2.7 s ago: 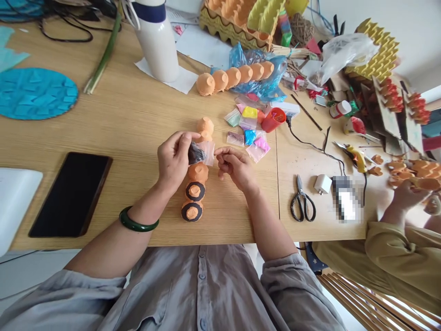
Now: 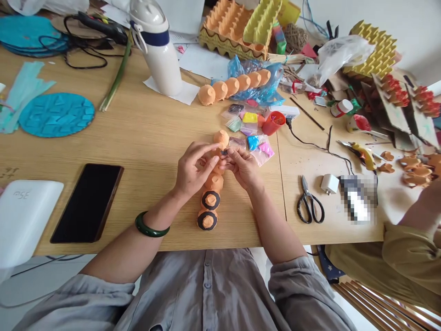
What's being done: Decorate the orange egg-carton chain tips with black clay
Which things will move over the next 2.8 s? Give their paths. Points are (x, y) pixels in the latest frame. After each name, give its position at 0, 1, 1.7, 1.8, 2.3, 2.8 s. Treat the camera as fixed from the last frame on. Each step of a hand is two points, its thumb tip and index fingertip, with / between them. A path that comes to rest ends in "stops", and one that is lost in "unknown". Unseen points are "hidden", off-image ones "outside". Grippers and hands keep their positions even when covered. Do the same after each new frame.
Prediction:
small piece of black clay: (225, 153) (213, 147) (206, 144) (205, 144) (209, 145) (214, 154)
left hand: (218, 157)/(220, 146) (212, 149)/(212, 147) (207, 146)/(209, 145) (205, 144)/(207, 143) (209, 147)/(209, 146) (217, 149)/(214, 156)
right hand: (225, 147)/(225, 152) (233, 141)/(210, 147) (240, 135)/(206, 146) (242, 134)/(209, 143) (241, 135)/(206, 146) (213, 159)/(212, 144)

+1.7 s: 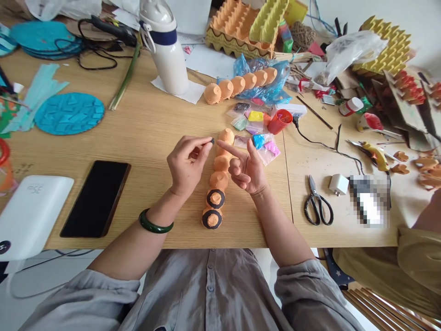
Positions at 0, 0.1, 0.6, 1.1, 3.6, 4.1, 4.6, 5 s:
small piece of black clay: (212, 142) (211, 141) (215, 142) (220, 151) hidden hidden (227, 157) (224, 156)
left hand: (213, 143)/(214, 142) (211, 141)/(212, 140) (214, 144)/(215, 143) (223, 146)/(220, 154) unknown
right hand: (246, 133)/(211, 144) (247, 132)/(215, 142) (247, 133)/(211, 144) (219, 156)/(217, 142) unknown

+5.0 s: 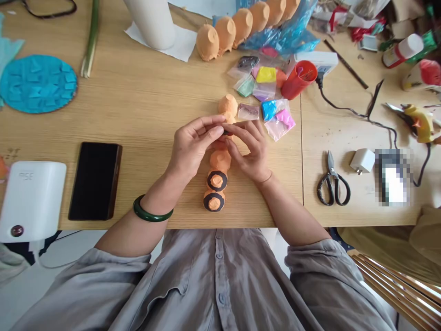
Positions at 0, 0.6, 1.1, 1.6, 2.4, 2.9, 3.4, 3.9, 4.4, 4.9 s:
small piece of black clay: (226, 131) (226, 134) (229, 134) (229, 134) (229, 136) (226, 135) (225, 135) (226, 134) (226, 132) (235, 126)
left hand: (230, 127)/(225, 121) (231, 123)/(223, 141) (234, 128)/(223, 142) (234, 128)/(218, 145) (234, 127)/(218, 147) (234, 124)/(218, 145) (233, 125)/(218, 146) (229, 126)/(216, 149) (219, 124)/(219, 139) (207, 115)/(213, 115)
right hand: (225, 141)/(217, 126) (225, 139)/(220, 128) (223, 140)/(221, 133) (223, 139)/(221, 135) (220, 140)/(220, 137) (222, 138)/(220, 137) (222, 137)/(219, 134) (223, 136)/(220, 137) (229, 131)/(227, 136) (241, 119)/(229, 134)

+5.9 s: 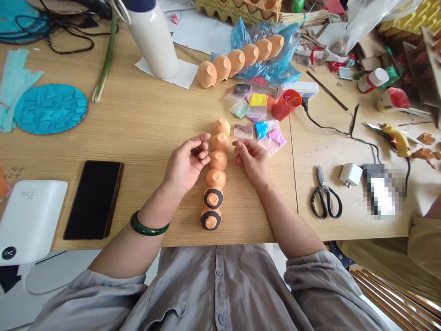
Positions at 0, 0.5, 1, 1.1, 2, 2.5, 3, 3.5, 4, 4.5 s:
small piece of black clay: (235, 143) (233, 141) (240, 133) (241, 132) hidden hidden hidden hidden (228, 146) (227, 154)
small piece of black clay: (197, 150) (197, 153) (196, 156) (197, 157) hidden hidden hidden hidden hidden (205, 160)
left hand: (201, 144)/(207, 136) (208, 145)/(211, 142) (204, 144)/(204, 139) (203, 144)/(203, 139) (207, 146)/(208, 142) (208, 149)/(209, 145) (211, 151)/(214, 148) (212, 151)/(214, 148) (212, 145)/(213, 141) (228, 157)/(228, 156)
right hand: (236, 140)/(232, 146) (236, 135)/(233, 143) (245, 128)/(240, 135) (245, 126)/(240, 134) (251, 122)/(247, 130) (245, 130)/(242, 137) (240, 134)/(235, 141) (242, 125)/(236, 134) (233, 142)/(228, 148) (226, 149)/(229, 173)

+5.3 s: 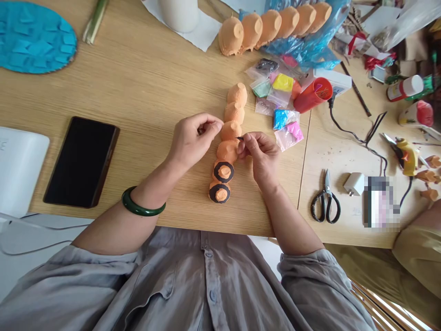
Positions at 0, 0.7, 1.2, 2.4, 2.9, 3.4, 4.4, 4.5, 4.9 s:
orange egg-carton chain with black rings: (229, 143) (229, 134) (231, 128) (232, 128) (228, 126) (229, 126) (243, 133) stops
left hand: (222, 123)/(221, 131) (230, 147)/(225, 146) (240, 132)/(235, 137) (244, 143)/(239, 138) (243, 133)/(234, 133) (247, 131)/(236, 135) (241, 142)/(228, 140) (244, 146)/(229, 146) (244, 146)/(228, 147)
right hand: (247, 130)/(241, 144) (253, 128)/(245, 140) (241, 137)/(241, 139) (237, 134)/(238, 143) (239, 132)/(234, 142) (244, 131)/(240, 138) (253, 132)/(239, 137) (252, 133)/(239, 136) (247, 133)/(239, 137)

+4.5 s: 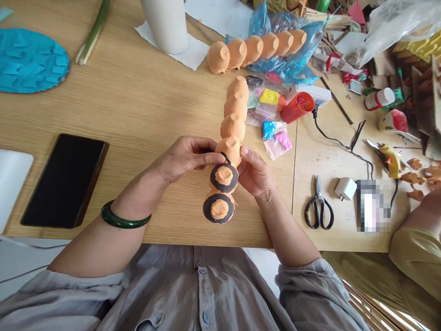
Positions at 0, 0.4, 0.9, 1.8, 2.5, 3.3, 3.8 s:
left hand: (232, 157)/(219, 157) (233, 157)/(218, 158) (230, 156)/(221, 154) (229, 158)/(218, 157) (235, 144)/(217, 158) (234, 161)/(223, 157) (237, 160)/(224, 160)
right hand: (239, 145)/(228, 147) (235, 145)/(228, 148) (233, 143)/(228, 147) (231, 140)/(231, 153) (235, 141)/(233, 155) (235, 139)/(233, 150) (236, 141)/(237, 154)

